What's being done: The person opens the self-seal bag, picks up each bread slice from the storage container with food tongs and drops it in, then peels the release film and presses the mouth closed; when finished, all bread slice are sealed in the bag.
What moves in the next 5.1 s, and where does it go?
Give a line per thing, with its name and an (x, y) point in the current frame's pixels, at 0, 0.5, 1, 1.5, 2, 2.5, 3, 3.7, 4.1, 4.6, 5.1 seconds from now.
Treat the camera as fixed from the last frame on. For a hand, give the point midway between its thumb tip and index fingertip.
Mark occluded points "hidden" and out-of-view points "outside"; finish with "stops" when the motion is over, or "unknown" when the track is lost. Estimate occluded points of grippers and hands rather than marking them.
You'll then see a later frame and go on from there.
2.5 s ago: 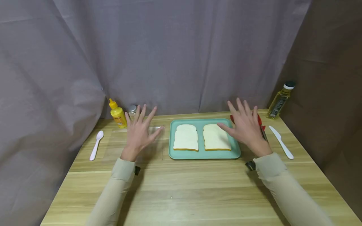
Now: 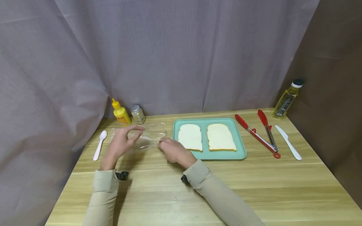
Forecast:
red-tipped metal food tongs: (262, 134) (262, 134) (262, 134) (262, 134) (264, 135) (263, 135) (262, 137) (241, 151) (235, 160) (240, 157) (241, 154)
left hand: (150, 131) (153, 133) (153, 135) (155, 136) (156, 137) stops
right hand: (169, 150) (169, 145) (198, 134) (251, 125) (270, 129) (267, 134) (267, 134) (246, 147) (240, 157) (247, 155) (248, 152)

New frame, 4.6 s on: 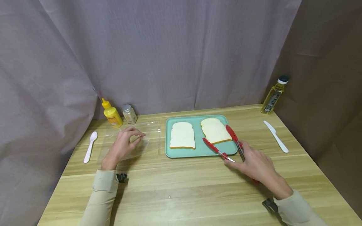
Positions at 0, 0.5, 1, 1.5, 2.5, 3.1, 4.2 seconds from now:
red-tipped metal food tongs: (232, 151) (233, 148) (232, 137) (228, 136) (231, 136) (230, 136) (213, 132)
white bread slice: (216, 131) (216, 129) (213, 125) (213, 124) (213, 124) (213, 124) (186, 125)
right hand: (238, 150) (239, 147) (238, 135) (236, 135) (238, 135) (238, 136) (224, 133)

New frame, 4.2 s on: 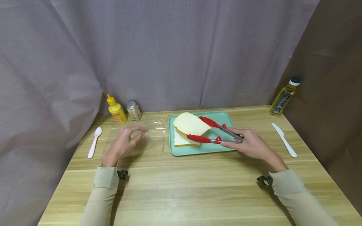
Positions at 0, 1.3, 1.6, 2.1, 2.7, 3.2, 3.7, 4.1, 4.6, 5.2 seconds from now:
red-tipped metal food tongs: (219, 134) (196, 136) (191, 136) (184, 136) (182, 138) (182, 138) (182, 137) (181, 142) (181, 138) (180, 137)
white bread slice: (191, 125) (168, 135) (164, 135) (159, 137) (159, 138) (159, 138) (159, 137) (159, 138) (157, 136) (157, 134)
right hand: (230, 135) (206, 137) (201, 136) (194, 136) (192, 139) (193, 138) (193, 138) (190, 143) (191, 139) (190, 138)

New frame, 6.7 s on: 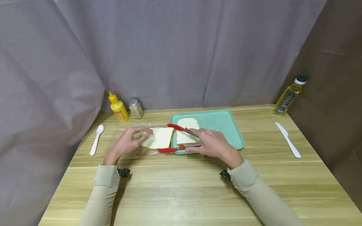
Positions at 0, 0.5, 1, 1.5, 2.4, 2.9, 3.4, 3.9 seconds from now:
red-tipped metal food tongs: (183, 140) (182, 140) (182, 137) (180, 138) (179, 136) (177, 139) (176, 139) (175, 137)
right hand: (193, 140) (192, 141) (192, 138) (189, 139) (189, 138) (188, 140) stops

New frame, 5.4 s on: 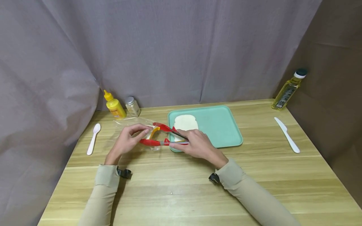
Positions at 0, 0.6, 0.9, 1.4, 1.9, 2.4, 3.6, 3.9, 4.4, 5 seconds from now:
red-tipped metal food tongs: (169, 136) (164, 139) (163, 139) (163, 138) (165, 137) (169, 137) (196, 137) (200, 139) (214, 138) (211, 136)
white bread slice: (146, 135) (141, 137) (140, 138) (142, 137) (143, 136) (137, 140) stops
right hand: (179, 138) (173, 139) (174, 139) (173, 138) (175, 139) (179, 138) (206, 138) (210, 139) (224, 140) (221, 139)

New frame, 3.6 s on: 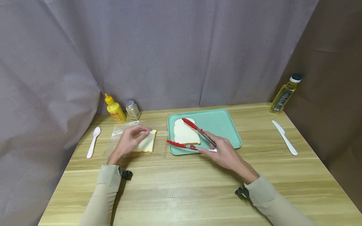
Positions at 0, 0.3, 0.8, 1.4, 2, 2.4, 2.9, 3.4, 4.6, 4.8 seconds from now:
red-tipped metal food tongs: (196, 139) (200, 141) (214, 141) (210, 139) (216, 136) (218, 134) (213, 137) (203, 139) (194, 141) (192, 141)
white bread slice: (187, 131) (188, 131) (191, 126) (191, 125) (191, 124) (192, 123) (185, 127) (173, 133) (161, 139) (161, 139)
right hand: (206, 140) (210, 142) (224, 142) (220, 141) (225, 138) (227, 137) (223, 139) (213, 142) (203, 143) (202, 143)

